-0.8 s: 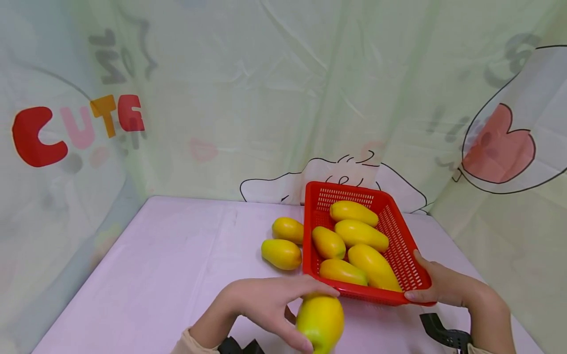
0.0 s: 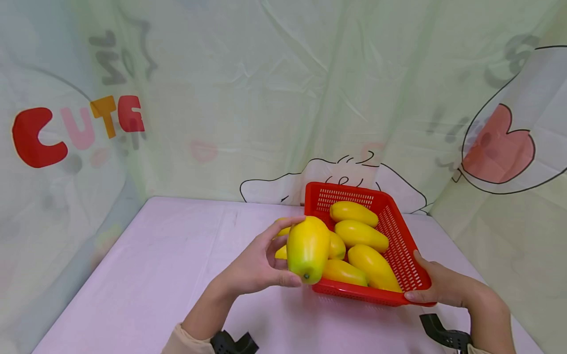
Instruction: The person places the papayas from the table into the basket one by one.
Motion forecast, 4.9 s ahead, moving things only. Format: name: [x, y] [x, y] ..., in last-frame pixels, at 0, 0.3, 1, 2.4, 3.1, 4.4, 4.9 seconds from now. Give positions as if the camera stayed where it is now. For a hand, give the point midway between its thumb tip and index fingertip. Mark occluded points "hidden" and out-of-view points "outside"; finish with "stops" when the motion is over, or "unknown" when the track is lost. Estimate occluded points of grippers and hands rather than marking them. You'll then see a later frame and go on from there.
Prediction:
yellow papaya with green tip: [308, 250] [294, 225] [292, 221] [325, 258] [319, 252] [327, 251] [327, 251]
left hand: [320, 246] [306, 224] [300, 217] [341, 255] [341, 257] [349, 262] [346, 257]

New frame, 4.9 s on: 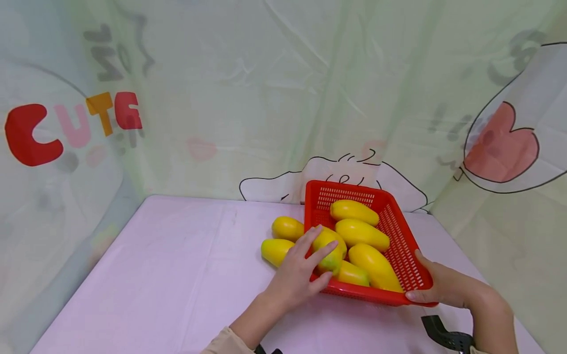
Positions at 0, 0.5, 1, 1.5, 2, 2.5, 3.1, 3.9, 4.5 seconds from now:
plump yellow papaya: [276, 252] [276, 252] [276, 252] [276, 252] [291, 259] [288, 264] [280, 267] [270, 273] [262, 250]
left hand: [347, 257] [314, 233] [296, 232] [303, 249] [306, 256] [305, 261] [294, 262] [282, 269] [273, 249]

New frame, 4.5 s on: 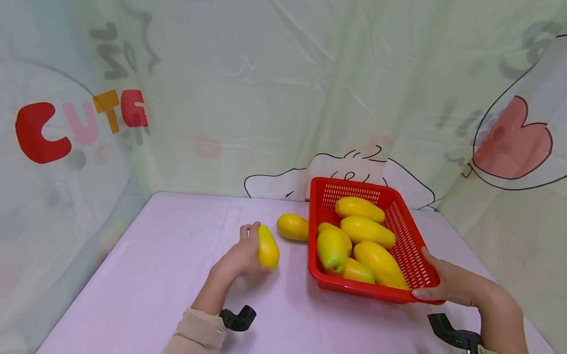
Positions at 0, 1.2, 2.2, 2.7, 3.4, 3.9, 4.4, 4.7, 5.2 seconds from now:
plump yellow papaya: [267, 248] [253, 207] [279, 212] [294, 222] [320, 247] [324, 251] [323, 254] [326, 257] [331, 257]
left hand: [277, 246] [265, 205] [292, 216] [307, 228] [334, 254] [337, 258] [344, 262] [348, 266] [348, 257]

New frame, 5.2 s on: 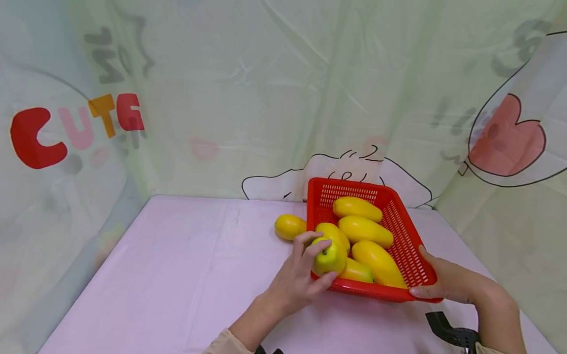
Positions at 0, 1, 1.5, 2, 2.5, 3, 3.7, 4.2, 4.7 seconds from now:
plump yellow papaya: [329, 257] [338, 260] [345, 261] stops
small yellow papaya: [291, 227] [291, 227] [291, 227] [291, 227] [291, 227] [291, 227] [290, 228] [288, 234] [289, 240]
left hand: [345, 257] [342, 260] [347, 266] [340, 258] [284, 217] [294, 219] [306, 237] [308, 238] [313, 246]

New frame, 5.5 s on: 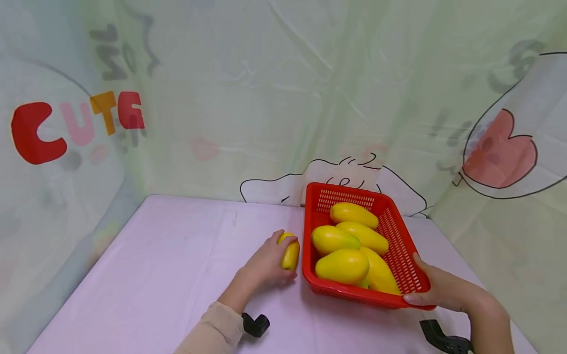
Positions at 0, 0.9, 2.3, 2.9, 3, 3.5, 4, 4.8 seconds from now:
small yellow papaya: [288, 252] [271, 274] [320, 240] [321, 237] [323, 234] [327, 232] [326, 220] [326, 220]
left hand: [309, 255] [293, 272] [336, 240] [337, 245] [335, 247] [338, 244] [339, 249] [340, 252]

